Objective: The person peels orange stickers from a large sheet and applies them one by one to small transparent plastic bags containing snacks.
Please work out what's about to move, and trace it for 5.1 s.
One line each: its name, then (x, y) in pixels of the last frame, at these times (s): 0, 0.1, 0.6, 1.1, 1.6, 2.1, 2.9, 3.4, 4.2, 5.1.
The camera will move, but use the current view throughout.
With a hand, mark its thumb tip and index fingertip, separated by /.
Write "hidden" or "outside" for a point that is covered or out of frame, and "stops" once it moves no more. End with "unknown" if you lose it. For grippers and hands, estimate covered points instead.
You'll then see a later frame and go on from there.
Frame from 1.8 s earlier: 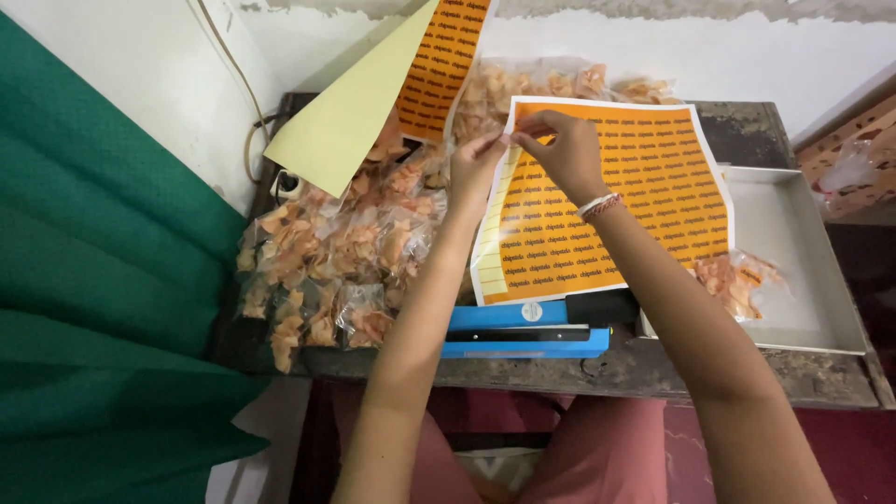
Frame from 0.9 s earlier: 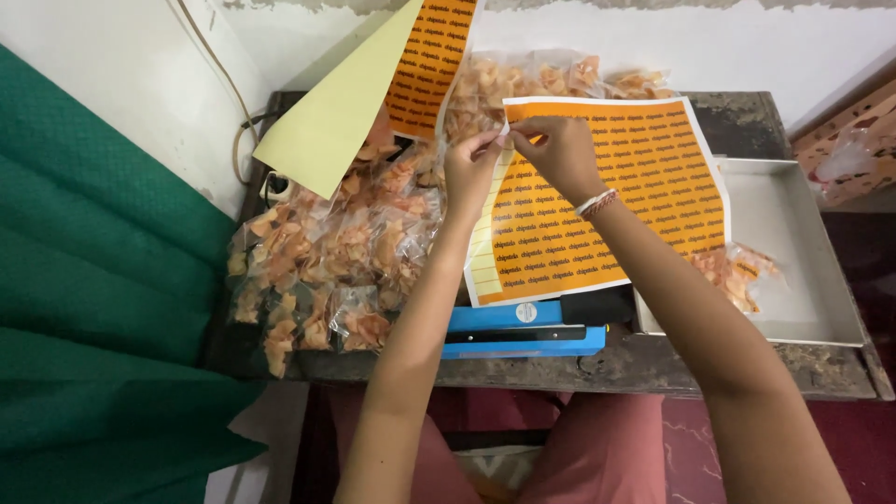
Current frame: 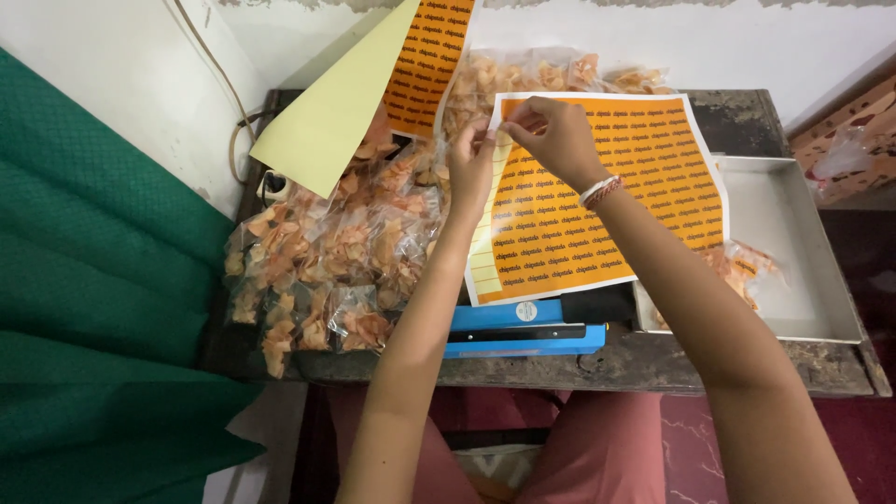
large orange sticker sheet: (598, 195) (597, 195) (594, 193) (592, 191) (590, 189) (590, 188) (589, 188) (588, 191) (576, 199) (576, 199)
small orange sticker: (514, 118) (515, 119) (515, 120) (507, 116) (509, 117) (516, 115) (517, 114) (530, 165) (624, 228) (621, 209)
small clear snack bag: hidden hidden hidden hidden hidden hidden hidden hidden (385, 220) (451, 194)
left hand: (493, 130)/(500, 124) (492, 129)/(498, 123) (492, 129)/(496, 122) (489, 128)/(493, 122) (490, 129)/(494, 122) (486, 132)/(486, 125) (482, 133)/(483, 125) (473, 129)/(464, 110) (402, 244)/(381, 220) (440, 199)/(454, 182)
right hand: (506, 128)/(508, 125) (508, 129)/(509, 127) (513, 128)/(522, 132) (519, 129)/(503, 109) (513, 114)/(499, 103) (512, 112)/(508, 114) (518, 104)/(514, 105) (532, 156)/(529, 154) (623, 212)/(618, 213) (621, 199)/(636, 183)

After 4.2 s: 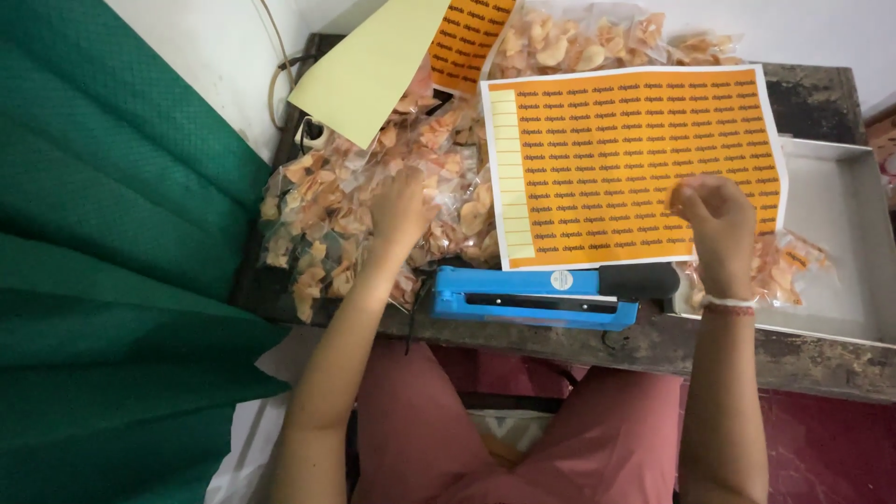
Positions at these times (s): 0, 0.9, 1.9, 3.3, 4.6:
small orange sticker: (678, 207) (687, 185) (577, 157) (567, 171) (567, 165)
small clear snack bag: (424, 179) (501, 155) (550, 182) (560, 179) (563, 177)
left hand: (439, 205)/(420, 179) (490, 159)/(504, 143) (540, 166)/(552, 150) (547, 167)/(566, 146) (548, 169)/(568, 142)
right hand: (681, 190)/(676, 190) (689, 173)/(710, 157) (588, 156)/(580, 138) (570, 174)/(578, 126) (576, 165)/(577, 125)

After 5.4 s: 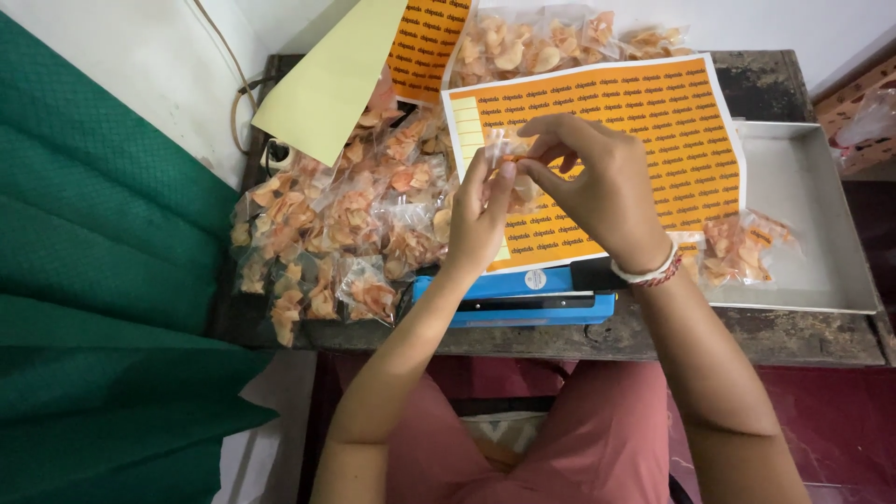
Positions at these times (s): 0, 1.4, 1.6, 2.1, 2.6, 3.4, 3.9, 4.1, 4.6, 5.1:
small orange sticker: (515, 161) (522, 158) (522, 156) (524, 161) (524, 159) (523, 165) (529, 169) (533, 167) (721, 136) (756, 245)
small clear snack bag: (517, 172) (524, 168) (525, 166) (525, 169) (528, 169) (526, 176) (530, 179) (534, 179) (714, 157) (738, 252)
left hand: (512, 166)/(524, 151) (500, 159)/(518, 147) (503, 157)/(522, 146) (505, 161)/(520, 138) (540, 167)/(530, 140) (531, 165)/(536, 156) (521, 167)/(532, 144) (513, 165)/(525, 136) (449, 149)/(462, 135) (473, 186)/(460, 188)
right hand: (526, 161)/(522, 135) (522, 158)/(556, 130) (516, 154)/(539, 139) (539, 146)/(542, 147) (546, 149)/(545, 140) (542, 153)/(545, 146) (549, 157)/(547, 150) (552, 155)/(550, 148) (743, 134)/(736, 137) (749, 242)/(751, 246)

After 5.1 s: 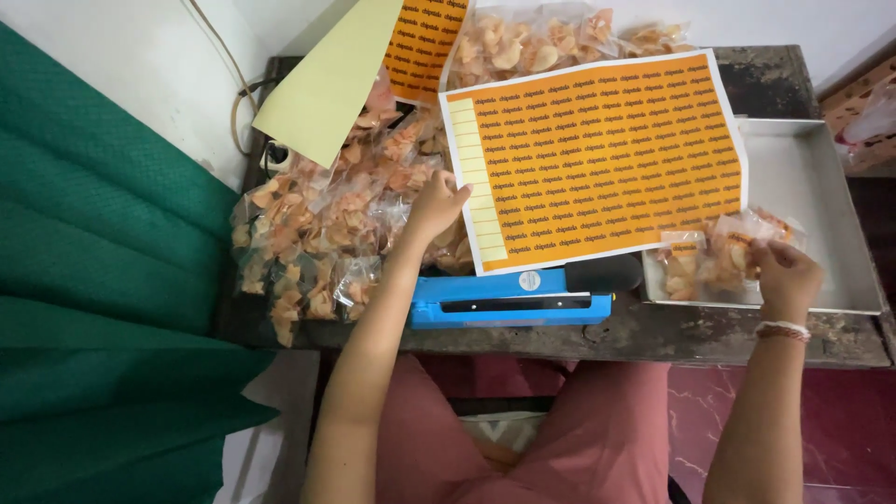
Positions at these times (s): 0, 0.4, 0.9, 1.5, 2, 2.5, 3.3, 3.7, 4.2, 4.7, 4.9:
large orange sticker sheet: (594, 160) (593, 157) (613, 137) (618, 134) stops
small orange sticker: (760, 242) (757, 216) hidden hidden hidden hidden hidden hidden hidden hidden hidden
small orange sticker: (540, 234) (540, 234) (540, 234) (540, 234) hidden hidden hidden hidden (548, 171) stops
left hand: (471, 185)/(458, 188) (492, 226)/(459, 169) (500, 152)/(487, 147) (527, 175)/(499, 150) (536, 185)/(512, 152) (533, 183)/(517, 157) (530, 180)/(512, 157) (529, 179)/(511, 154) (527, 178)/(510, 154) (523, 175)/(505, 149) (522, 177)/(502, 147)
right hand: (753, 239)/(755, 243) (773, 224)/(788, 216) (573, 170)/(566, 161) (544, 185)/(537, 175) (544, 174)/(544, 168) (546, 175)/(544, 170) (538, 174)/(541, 174) (541, 174)/(542, 171) (541, 172)/(543, 172) (557, 162)/(554, 167) (556, 163)/(547, 155)

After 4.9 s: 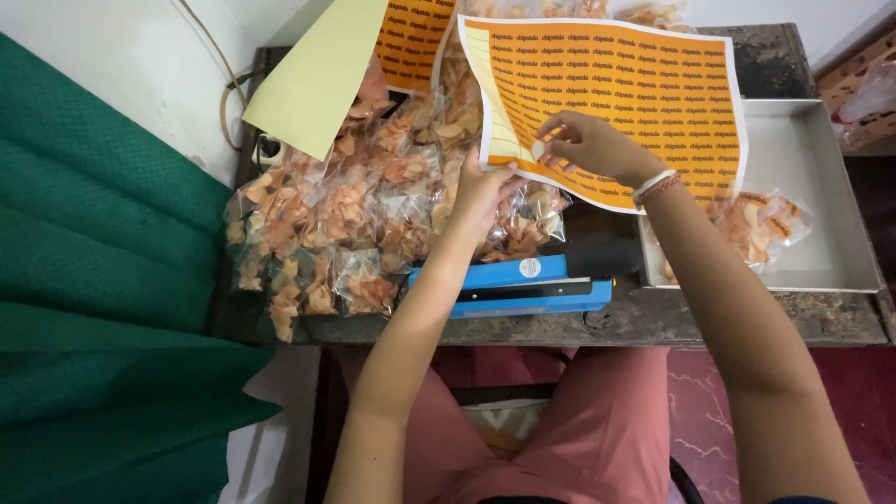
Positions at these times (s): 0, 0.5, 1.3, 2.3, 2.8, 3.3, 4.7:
small orange sticker: (539, 150) (540, 146) (538, 143) (719, 259) (675, 223) (644, 177) (541, 127)
small clear snack bag: hidden hidden (338, 215) (338, 215) (344, 191) (371, 161) (532, 189)
left hand: (514, 163)/(493, 133) (513, 163)/(491, 133) (513, 163)/(491, 134) (333, 244)/(322, 240) (372, 213)/(334, 190) (366, 193)/(354, 169) (521, 190)/(526, 162)
right hand: (547, 147)/(538, 140) (548, 145)/(532, 139) (547, 135)/(542, 133) (727, 251)/(739, 246) (681, 230)/(694, 224) (646, 179)/(655, 164) (555, 125)/(544, 106)

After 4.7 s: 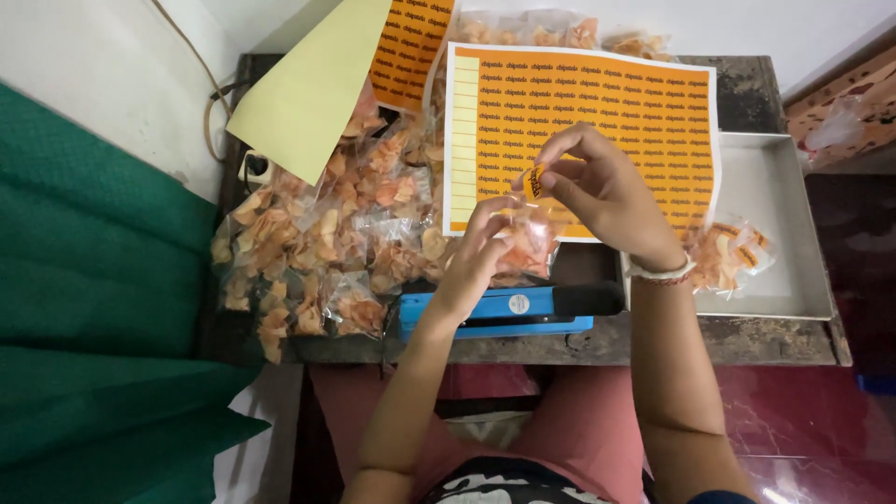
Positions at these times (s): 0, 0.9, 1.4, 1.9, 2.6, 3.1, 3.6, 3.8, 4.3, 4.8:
small orange sticker: (536, 182) (545, 204) (538, 211) (527, 224) (521, 219) (519, 214) (527, 209) (523, 209) (522, 203) (526, 201)
small clear snack bag: (525, 235) (518, 222) (518, 223) (525, 227) (527, 225) (526, 220) (531, 210) (528, 209) (528, 204) (528, 199)
left hand: (515, 237)/(520, 206) (499, 211)/(500, 193) (498, 214)/(505, 197) (503, 220)/(506, 196) (502, 218)/(502, 193) (503, 214)/(503, 191) (514, 209)/(505, 183) (510, 206)/(499, 183) (508, 201)/(497, 176) (512, 203)/(504, 173)
right hand: (549, 177)/(540, 160) (560, 202)/(549, 188) (556, 208)/(540, 197) (531, 224)/(527, 205) (528, 218)/(531, 202) (526, 215)/(526, 193) (533, 211)/(533, 183) (532, 206)/(543, 184) (529, 199)/(562, 182) (534, 193)/(561, 191)

